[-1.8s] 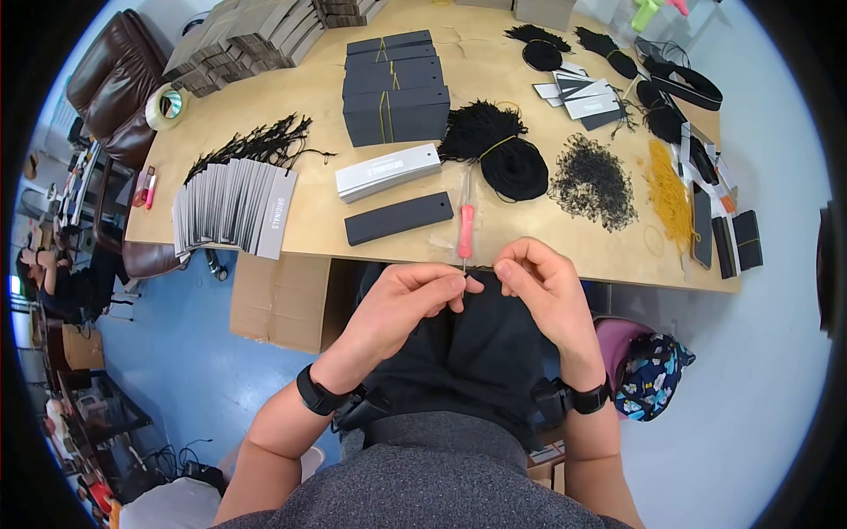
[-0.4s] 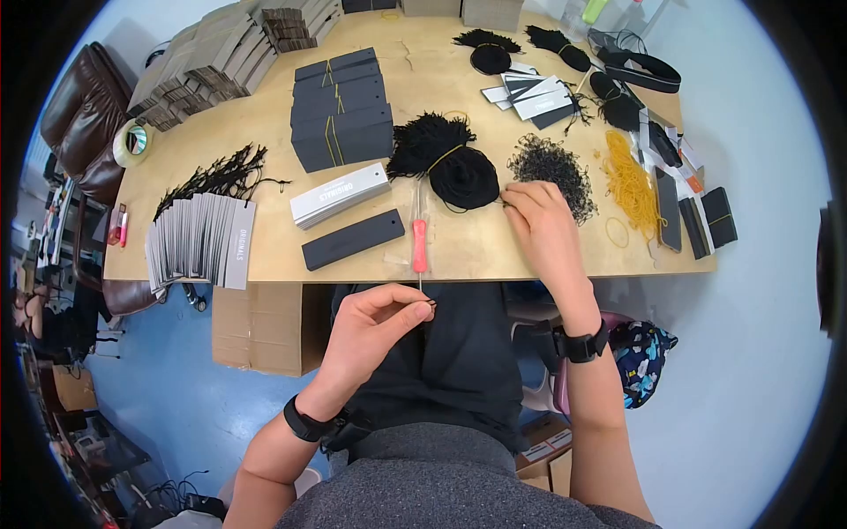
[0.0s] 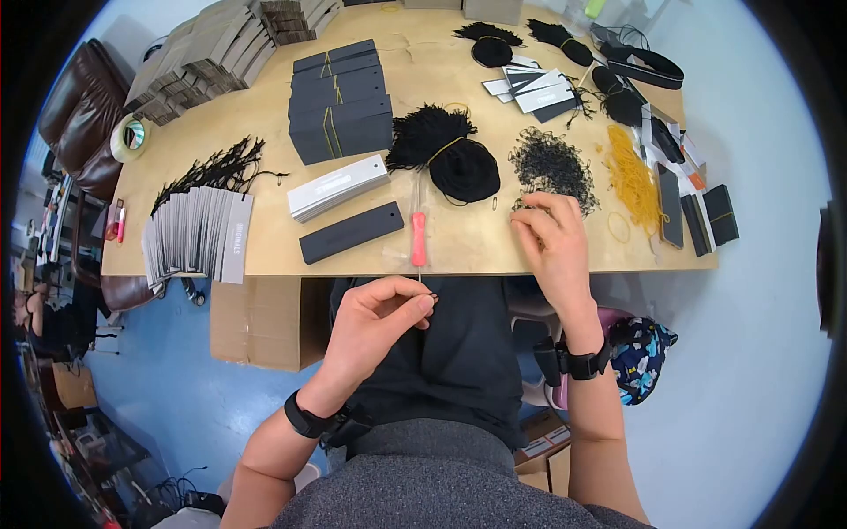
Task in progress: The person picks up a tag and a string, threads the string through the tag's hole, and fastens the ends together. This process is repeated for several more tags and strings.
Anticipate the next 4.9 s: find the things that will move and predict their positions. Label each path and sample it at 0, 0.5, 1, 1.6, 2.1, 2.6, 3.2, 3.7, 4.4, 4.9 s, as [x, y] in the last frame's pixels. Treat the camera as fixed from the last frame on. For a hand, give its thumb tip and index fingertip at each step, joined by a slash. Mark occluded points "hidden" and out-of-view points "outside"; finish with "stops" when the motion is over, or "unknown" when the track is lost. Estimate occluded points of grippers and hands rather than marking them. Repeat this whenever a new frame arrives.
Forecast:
small black safety pin: hidden [521, 217] [471, 261] [446, 283] [454, 293] [452, 298] [444, 308] [440, 312] hidden hidden
left hand: [427, 302]/[432, 296] [430, 299]/[435, 296] [434, 292]/[441, 289] [427, 292]/[439, 288] [430, 292]/[444, 292] [434, 298]/[451, 298] [433, 310]/[441, 305] [431, 314]/[438, 307] [416, 301]/[421, 287] [426, 312]/[430, 304]
right hand: [521, 224]/[522, 216] [525, 219]/[525, 212] [480, 270]/[481, 255] [451, 295]/[452, 277] [455, 298]/[456, 287] [451, 303]/[455, 291] [457, 306]/[458, 288] [453, 308]/[457, 295] [437, 306]/[442, 303] [436, 317]/[444, 297]

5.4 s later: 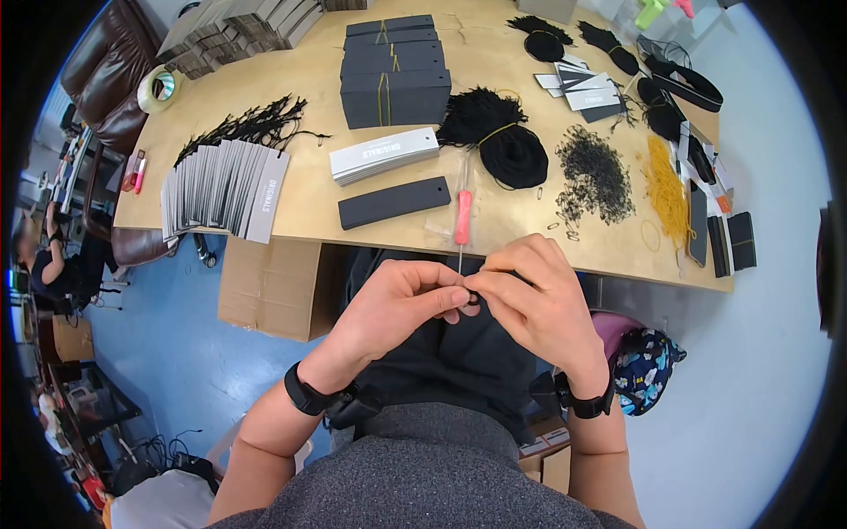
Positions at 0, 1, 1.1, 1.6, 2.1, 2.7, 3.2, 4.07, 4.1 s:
black string: [472, 298] [470, 280] [469, 280] [481, 285] [498, 273] [488, 288] [490, 302] [499, 309] [498, 309]
light grey printed tag: [383, 151] [383, 151] [383, 151] [383, 151] [383, 151] [400, 144] [411, 194] [436, 287] [436, 287]
left hand: [466, 290]/[475, 293] [459, 286]/[462, 281] [460, 286]/[461, 280] [461, 288]/[470, 282] [439, 277]/[454, 259] [403, 146]/[402, 116] [412, 206]/[411, 177] [432, 304]/[439, 269] [433, 305]/[439, 268]
right hand: [485, 299]/[477, 277] [479, 291]/[488, 278] [478, 291]/[486, 282] [504, 291]/[513, 284] [542, 279]/[547, 264] [494, 294]/[496, 293] [493, 311]/[498, 307] [501, 315]/[506, 314] [500, 316]/[505, 314]

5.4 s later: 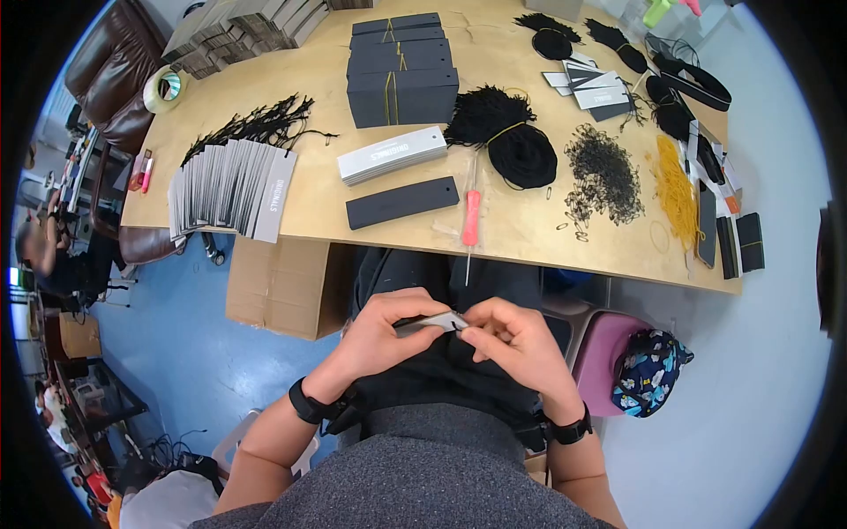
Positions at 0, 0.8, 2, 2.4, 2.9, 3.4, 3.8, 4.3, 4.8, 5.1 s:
black string: [457, 327] [445, 320] [501, 307] [310, 89] [303, 124] hidden hidden hidden hidden hidden
light grey printed tag: [435, 323] [432, 315] [450, 317] [293, 153] [282, 180] [280, 195] stops
black string: hidden hidden hidden hidden [517, 183] [502, 214] [487, 211] [488, 251] [490, 253] [473, 248]
left hand: [438, 332]/[449, 317] [431, 328]/[443, 314] [444, 329]/[483, 294] [287, 140]/[288, 89] [279, 187]/[280, 139] [498, 204]/[518, 214] [489, 218]/[508, 227] [481, 276]/[497, 273] [479, 263]/[487, 254] [471, 254]/[474, 251]
right hand: [466, 333]/[467, 328] [471, 327]/[480, 350] [567, 278]/[576, 284] [509, 287]/[505, 269] [528, 205]/[531, 193] [504, 269]/[500, 248] [461, 321]/[467, 302] [517, 251]/[513, 240] [508, 252]/[504, 246] [571, 233]/[575, 217]

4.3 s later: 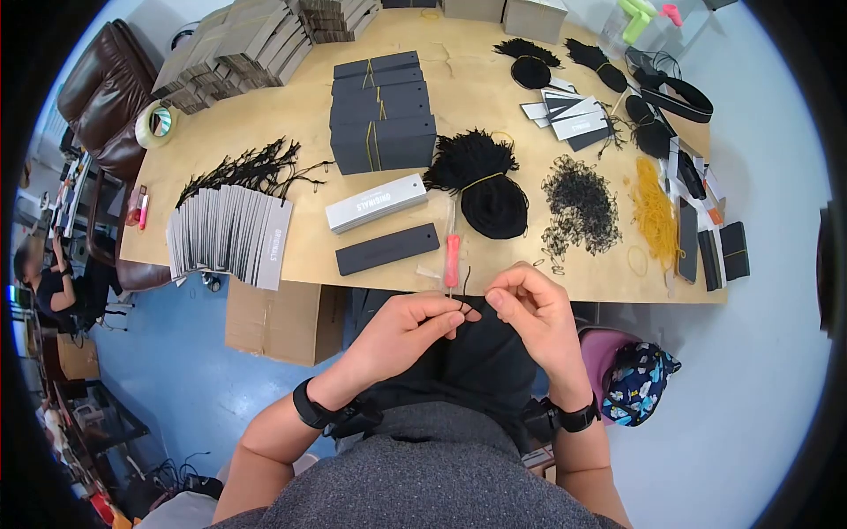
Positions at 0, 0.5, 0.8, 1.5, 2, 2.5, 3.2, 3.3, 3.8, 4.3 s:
small black safety pin: [539, 263] [539, 263] [540, 261] [474, 290] [469, 295] [465, 297] hidden hidden hidden hidden
left hand: [460, 319]/[475, 314] [457, 308]/[465, 297] [451, 298]/[454, 294] [446, 285]/[446, 285] [446, 292]/[449, 287] [448, 291]/[451, 286] [446, 296]/[450, 296] [440, 298]/[445, 297] [451, 310]/[456, 298] [435, 303]/[452, 299]
right hand: [491, 296]/[489, 285] [483, 298]/[479, 292] [545, 270]/[549, 256] [483, 290]/[474, 298] [475, 286]/[467, 303] [475, 286]/[464, 303] [475, 301]/[478, 292] [478, 298]/[484, 291] [466, 317]/[475, 311] [473, 309]/[483, 305]

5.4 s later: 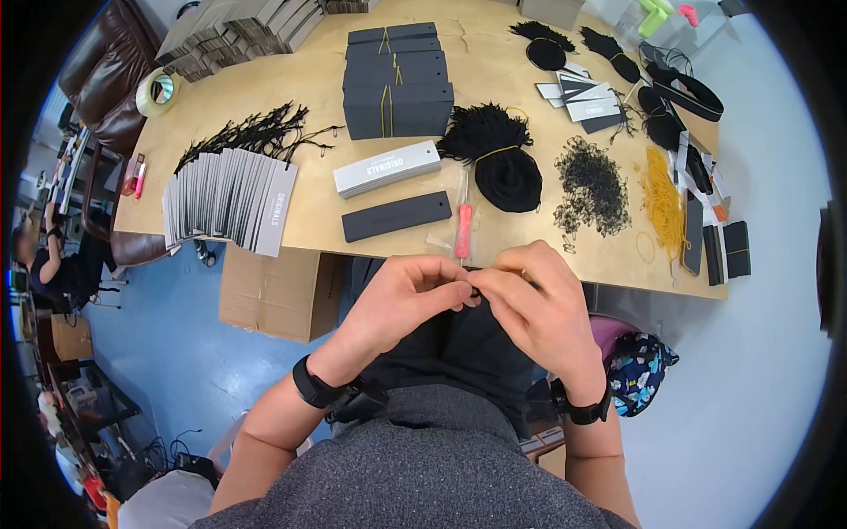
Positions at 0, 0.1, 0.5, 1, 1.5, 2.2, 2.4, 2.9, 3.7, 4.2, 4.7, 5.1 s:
black string: [474, 291] [475, 297] [470, 302] [472, 283] [472, 278] [487, 277] [486, 269] [468, 262] [501, 269] [507, 287] [505, 297] [461, 305]
light grey printed tag: [386, 165] [386, 165] [386, 165] [386, 165] [386, 165] [386, 165] [386, 165] [386, 165] [416, 209] [416, 214] [437, 297] [441, 301]
left hand: [468, 290]/[474, 288] [467, 292]/[475, 293] [465, 301]/[468, 301] [461, 286]/[464, 281] [460, 285]/[463, 280] [456, 278]/[466, 272] [433, 270]/[447, 252] [450, 257]/[459, 234] [413, 220]/[412, 196] [414, 227]/[414, 192] [434, 311]/[443, 280] [441, 316]/[448, 300]
right hand: [488, 291]/[492, 275] [489, 299]/[483, 279] [481, 308]/[484, 291] [484, 297]/[490, 284] [481, 289]/[489, 282] [511, 283]/[521, 276] [533, 274]/[541, 275] [480, 271]/[484, 266] [517, 287]/[519, 285] [516, 293]/[521, 290] [516, 302]/[517, 298] [483, 315]/[477, 316]

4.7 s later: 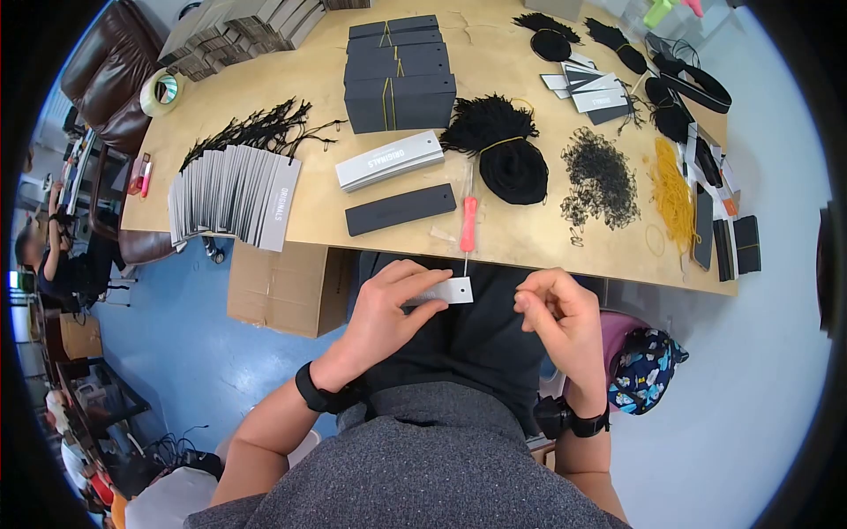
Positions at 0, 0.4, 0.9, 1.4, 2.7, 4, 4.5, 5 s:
black string: [510, 291] [466, 299] [470, 288] [471, 288] [457, 291] [470, 293] stops
left hand: [438, 305]/[447, 274] [445, 310]/[453, 294] [451, 307]/[465, 292] [453, 302]/[466, 290] [455, 294]/[467, 290] stops
right hand: [521, 296]/[522, 292] [487, 309]/[481, 310] [506, 290]/[500, 295] [492, 302]/[485, 302] [480, 299]/[478, 297] [496, 326]/[487, 328] [503, 295]/[489, 290] [499, 295]/[484, 291]

